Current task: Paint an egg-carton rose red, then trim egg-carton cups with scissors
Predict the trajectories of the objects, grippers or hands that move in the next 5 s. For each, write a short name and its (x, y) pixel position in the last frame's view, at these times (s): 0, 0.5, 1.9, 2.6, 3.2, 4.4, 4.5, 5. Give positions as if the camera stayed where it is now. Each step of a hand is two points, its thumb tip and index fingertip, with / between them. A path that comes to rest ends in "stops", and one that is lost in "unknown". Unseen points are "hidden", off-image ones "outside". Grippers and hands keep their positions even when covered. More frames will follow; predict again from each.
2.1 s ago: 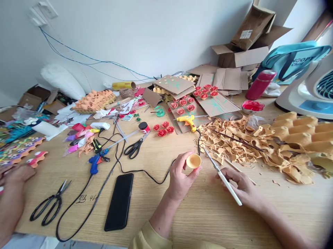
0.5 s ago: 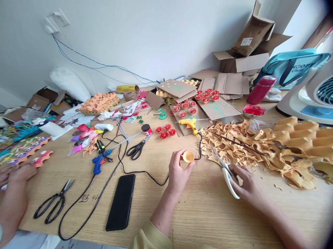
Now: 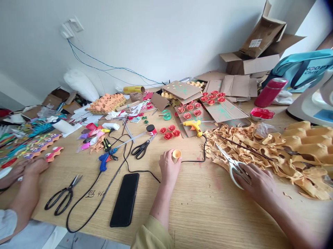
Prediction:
white-handled scissors: (232, 164) (232, 164) (242, 156) (239, 157) (240, 157) stops
left hand: (178, 158)/(175, 150) (177, 160)/(173, 150) (172, 150)/(176, 151) (169, 150)/(173, 149) (166, 149)/(168, 149) (178, 161)/(174, 146) stops
right hand: (234, 174)/(235, 168) (235, 173)/(236, 166) (245, 165)/(249, 160) (243, 168)/(247, 162) (244, 165)/(247, 160) (245, 168)/(247, 162) stops

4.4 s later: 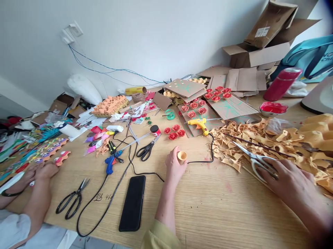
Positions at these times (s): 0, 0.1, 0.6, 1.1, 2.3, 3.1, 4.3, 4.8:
left hand: (184, 161)/(179, 146) (184, 161)/(180, 146) (185, 161)/(180, 147) (180, 155)/(176, 147) (179, 153)/(180, 152) (180, 153)/(182, 152) (180, 155)/(182, 151) (184, 158)/(183, 150)
right hand: (259, 167)/(260, 161) (259, 167)/(260, 161) (259, 167)/(259, 160) (258, 166)/(259, 159) (259, 168)/(254, 172) (265, 169)/(262, 171) unknown

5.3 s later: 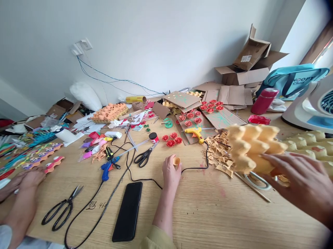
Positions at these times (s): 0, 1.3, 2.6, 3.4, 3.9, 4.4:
orange egg-carton tray: hidden (234, 174) (243, 185) (249, 186) (251, 186) (254, 189)
left hand: (178, 163)/(176, 155) (215, 180)/(205, 166) (223, 189)/(215, 176) (231, 195)/(225, 177) (233, 195)/(228, 176) (235, 198)/(231, 176)

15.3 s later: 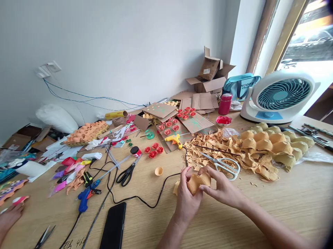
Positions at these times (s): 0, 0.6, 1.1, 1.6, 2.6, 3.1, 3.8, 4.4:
torn egg-carton piece: (195, 183) (198, 187) (198, 190) (202, 203) (186, 181) (179, 176) (191, 180) (193, 181)
torn egg-carton piece: hidden hidden hidden (220, 198) (203, 176) (198, 184) (200, 194) (200, 194)
left hand: (205, 189)/(191, 168) (202, 192)/(198, 171) (204, 196)/(200, 175) (206, 209)/(208, 187) (183, 178)/(183, 166) (174, 172)/(175, 165) (192, 180)/(189, 167) (197, 184)/(191, 166)
right hand: (200, 186)/(198, 177) (201, 187)/(201, 182) (205, 189)/(204, 185) (222, 196)/(210, 191) (205, 177)/(199, 168) (200, 185)/(195, 177) (197, 187)/(194, 178) (201, 182)/(200, 185)

